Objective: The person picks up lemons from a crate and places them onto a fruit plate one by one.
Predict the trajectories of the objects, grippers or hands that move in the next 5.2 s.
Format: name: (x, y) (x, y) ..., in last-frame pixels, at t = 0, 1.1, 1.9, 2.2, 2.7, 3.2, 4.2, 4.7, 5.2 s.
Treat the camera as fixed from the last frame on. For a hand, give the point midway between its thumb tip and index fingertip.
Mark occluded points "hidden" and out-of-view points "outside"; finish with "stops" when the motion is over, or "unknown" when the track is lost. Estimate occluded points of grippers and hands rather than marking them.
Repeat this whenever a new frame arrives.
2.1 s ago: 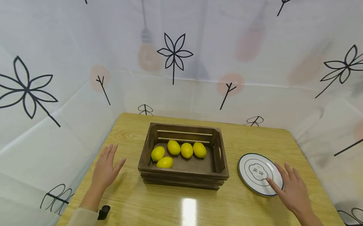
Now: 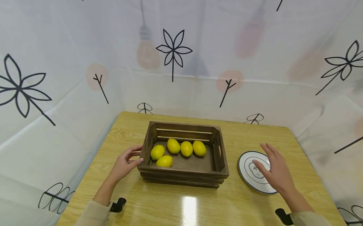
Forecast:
right hand: (264, 153) (254, 143) (248, 134) (246, 132) (241, 128) (235, 124) (221, 115) (206, 115) (192, 121)

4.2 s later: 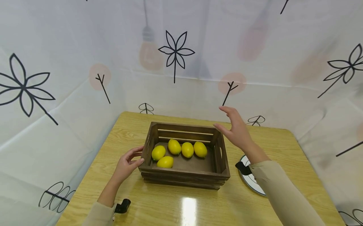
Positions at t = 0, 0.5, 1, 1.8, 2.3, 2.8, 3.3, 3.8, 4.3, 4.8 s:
yellow lemon: (166, 163) (166, 163) (166, 163) (166, 163) (166, 163) (166, 163) (165, 162) (165, 162) (167, 161) (163, 150)
right hand: (222, 117) (207, 116) (194, 122) (177, 137) (169, 151) (170, 161) (172, 162) (171, 163) (172, 160) (169, 150)

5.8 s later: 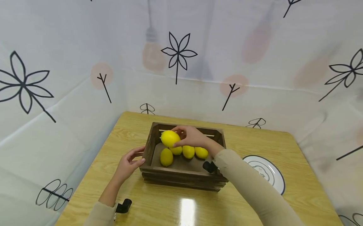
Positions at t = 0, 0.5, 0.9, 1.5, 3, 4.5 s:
yellow lemon: (170, 139) (176, 138) (183, 138) (191, 137) (225, 141) (260, 149)
right hand: (177, 139) (182, 139) (189, 138) (198, 137) (232, 142) (270, 152)

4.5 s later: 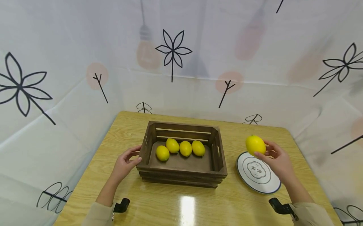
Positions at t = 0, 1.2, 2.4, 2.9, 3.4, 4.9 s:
yellow lemon: (256, 146) (262, 151) (258, 157) stops
right hand: (265, 148) (272, 153) (266, 158) (266, 158) (269, 158) (268, 146)

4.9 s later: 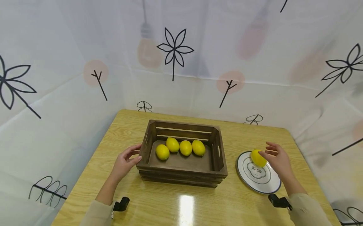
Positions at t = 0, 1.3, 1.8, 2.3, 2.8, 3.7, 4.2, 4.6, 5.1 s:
right hand: (269, 147) (254, 136) (250, 132) (246, 129) (241, 126) (234, 119) (229, 115) (223, 113) (214, 113)

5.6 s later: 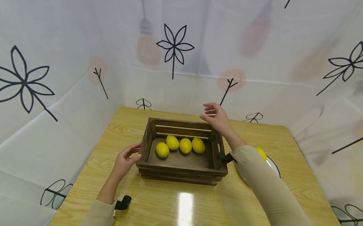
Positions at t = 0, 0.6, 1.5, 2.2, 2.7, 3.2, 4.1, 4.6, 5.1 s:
yellow lemon: (162, 150) (162, 150) (162, 150) (162, 150) (162, 150) (161, 153) (160, 134) (168, 127) (176, 121)
right hand: (207, 111) (195, 115) (174, 124) (166, 140) (167, 149) (165, 154) (164, 135) (173, 127) (182, 121)

